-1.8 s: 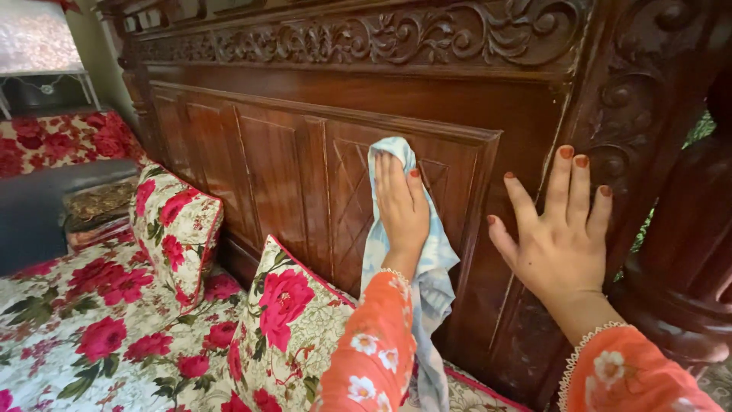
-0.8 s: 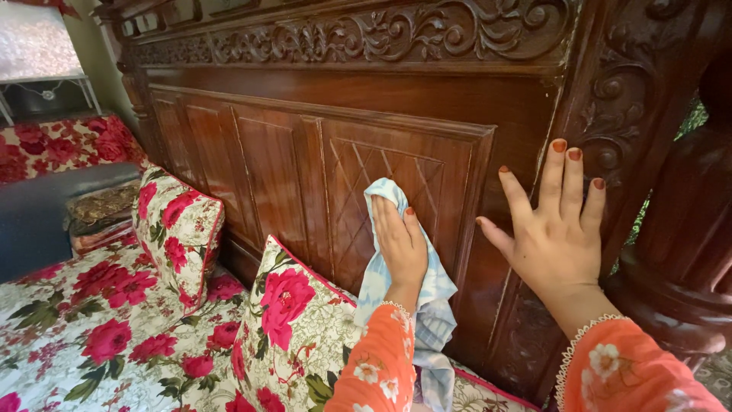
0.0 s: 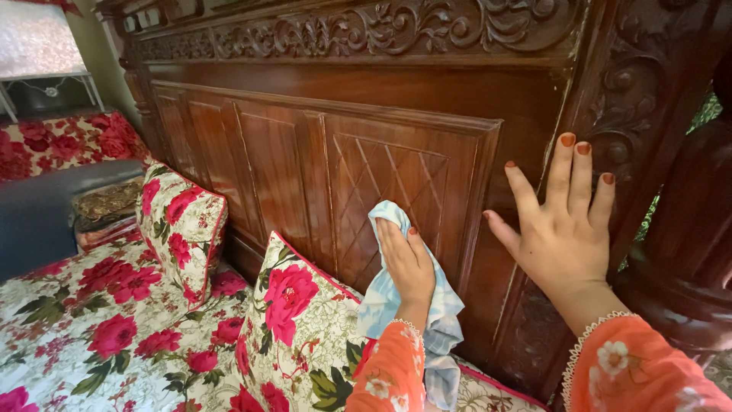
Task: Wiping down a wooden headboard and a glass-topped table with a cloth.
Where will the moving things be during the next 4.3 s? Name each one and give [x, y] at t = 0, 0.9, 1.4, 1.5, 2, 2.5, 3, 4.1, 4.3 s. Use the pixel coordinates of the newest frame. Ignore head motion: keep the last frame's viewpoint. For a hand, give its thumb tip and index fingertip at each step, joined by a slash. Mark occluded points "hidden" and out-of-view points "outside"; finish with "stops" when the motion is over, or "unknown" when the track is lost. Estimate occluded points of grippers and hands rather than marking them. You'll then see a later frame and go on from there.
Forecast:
light blue patterned cloth: [426, 303] [420, 317] [422, 320] [422, 321] [422, 320] [425, 305] [431, 273] [391, 279] [395, 292]
left hand: [413, 232]/[387, 217] [408, 259]/[384, 248] [411, 266]/[387, 254] [414, 268]/[391, 254] [435, 270]/[418, 246] [440, 245]/[426, 219] [436, 198]/[420, 172] [344, 190]/[323, 189] [345, 203]/[326, 204]
right hand: [494, 213]/[518, 164] [492, 212]/[507, 166] [494, 211]/[509, 166] [495, 211]/[509, 165] [497, 215]/[511, 171] [497, 214]/[512, 169] [488, 219]/[509, 168] [482, 212]/[500, 164] [484, 215]/[501, 167]

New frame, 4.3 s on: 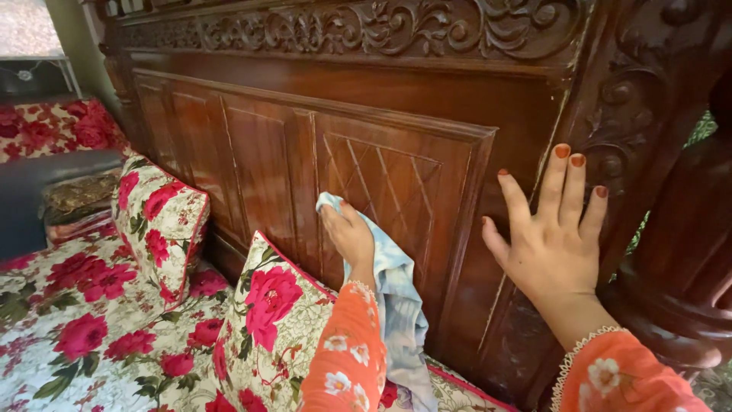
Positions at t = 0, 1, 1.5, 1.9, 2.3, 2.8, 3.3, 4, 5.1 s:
light blue patterned cloth: [391, 295] [390, 324] [430, 343] [446, 349] [458, 309] [479, 240] [566, 53] [583, 52] [543, 136]
left hand: [343, 204]/[324, 204] [337, 260]/[336, 268] [371, 282]/[368, 295] [397, 295]/[393, 305] [440, 253]/[432, 234] [476, 147]/[459, 115] outside outside [626, 77]/[629, 16]
right hand: [489, 222]/[508, 174] [490, 216]/[511, 170] [492, 216]/[510, 168] [489, 219]/[508, 172] [468, 227]/[488, 171] [596, 176]/outside [550, 169]/[645, 109] [550, 164]/[648, 118] [555, 176]/[658, 140]

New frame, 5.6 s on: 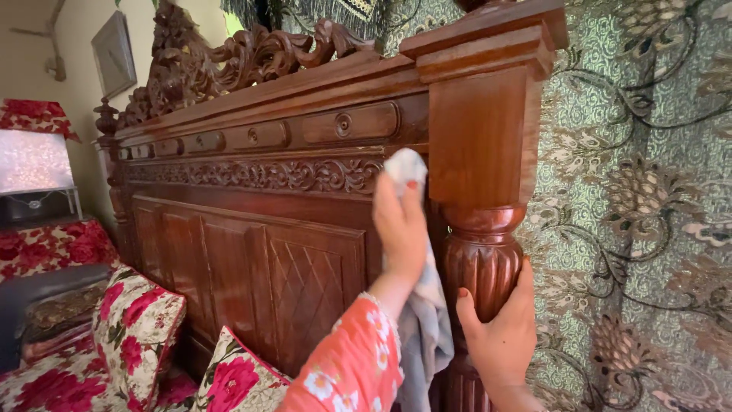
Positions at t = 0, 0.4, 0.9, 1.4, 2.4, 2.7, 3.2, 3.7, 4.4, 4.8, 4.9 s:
light blue patterned cloth: [423, 286] [401, 277] [427, 306] [449, 311] [462, 331] [463, 347] [459, 349] [452, 363] [446, 376] [438, 397] [436, 406]
left hand: [409, 184]/[404, 170] [413, 192]/[415, 166] [436, 219]/[437, 190] [461, 234]/[458, 200] [477, 263]/[474, 227] [478, 282]/[476, 245] [477, 297]/[475, 260] [470, 310]/[469, 277] [466, 328]/[466, 293] [463, 360]/[463, 321] [460, 365]/[462, 330]
right hand: [464, 292]/[530, 260] [465, 292]/[530, 262] [477, 296]/[545, 265] [499, 297]/[568, 265] [518, 297]/[591, 266] [523, 296]/[594, 264] [521, 297]/[594, 266] [517, 299]/[588, 269] [494, 312]/[529, 264] stops

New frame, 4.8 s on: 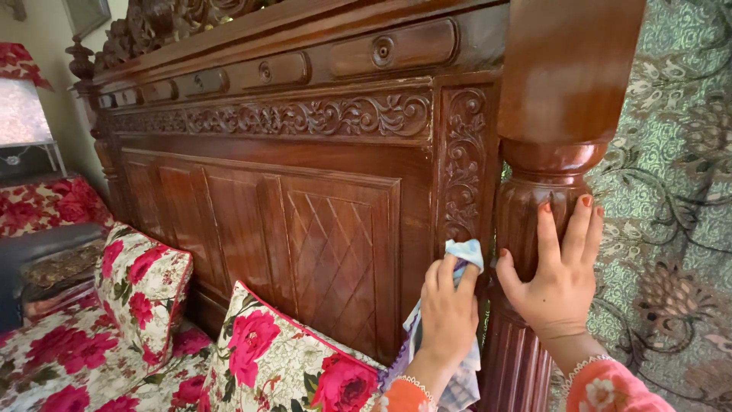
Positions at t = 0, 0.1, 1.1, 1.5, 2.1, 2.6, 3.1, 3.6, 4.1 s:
light blue patterned cloth: [448, 332] [446, 339] [443, 311] [449, 317] [446, 305] [449, 314] [452, 278] [449, 278] [452, 289]
left hand: [472, 298]/[474, 262] [469, 303]/[472, 271] [447, 233]/[452, 197] [453, 246]/[454, 214] [460, 246]/[454, 225] [453, 253]/[455, 224] [454, 189]/[464, 155] [447, 185]/[445, 152] [448, 196]/[442, 166]

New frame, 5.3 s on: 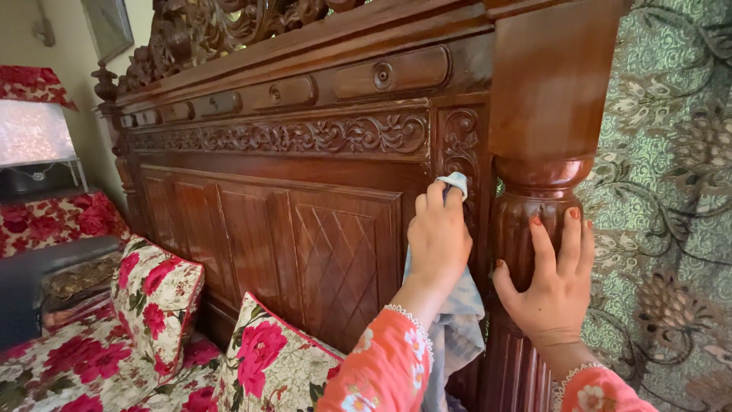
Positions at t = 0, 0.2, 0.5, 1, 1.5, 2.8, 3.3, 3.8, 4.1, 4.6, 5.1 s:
light blue patterned cloth: [452, 300] [454, 301] [448, 311] [457, 333] [448, 348] [456, 385] [457, 378] [451, 383] [454, 378] [457, 353] outside
left hand: [458, 225]/[457, 193] [459, 222]/[458, 195] [448, 230]/[448, 202] [462, 276]/[466, 242] [470, 306]/[475, 274] [486, 326]/[493, 297] [489, 320]/[493, 291] [453, 340]/[479, 313] [446, 351]/[463, 311] [430, 304]/[434, 248] outside/[383, 383]
right hand: [503, 263]/[536, 220] [504, 264]/[536, 221] [504, 264]/[537, 221] [505, 266]/[540, 223] [508, 267]/[543, 222] [530, 270]/[546, 228] [530, 270]/[547, 228] [533, 270]/[550, 230] [526, 270]/[544, 231] [465, 346]/[475, 344] [444, 332]/[427, 351]

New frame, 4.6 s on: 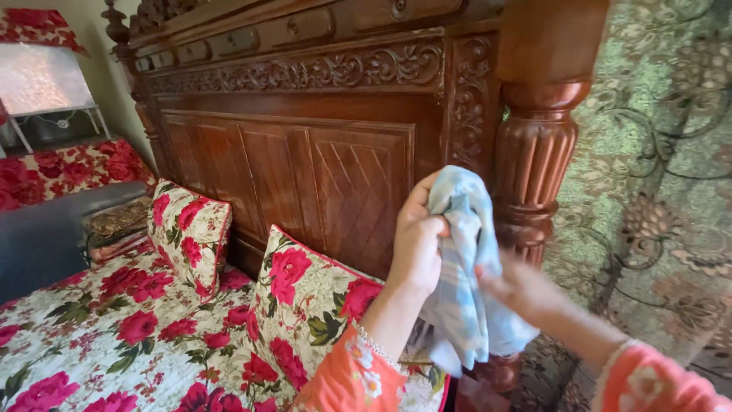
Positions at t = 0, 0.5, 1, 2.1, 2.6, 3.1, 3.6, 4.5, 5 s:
light blue patterned cloth: [471, 272] [445, 342] [396, 377] outside hidden hidden outside outside outside
left hand: [446, 228]/[451, 174] [401, 332]/[398, 305] outside unknown
right hand: [477, 271]/[487, 270] [458, 258]/[440, 276] [384, 296]/[366, 325] outside outside outside outside outside outside

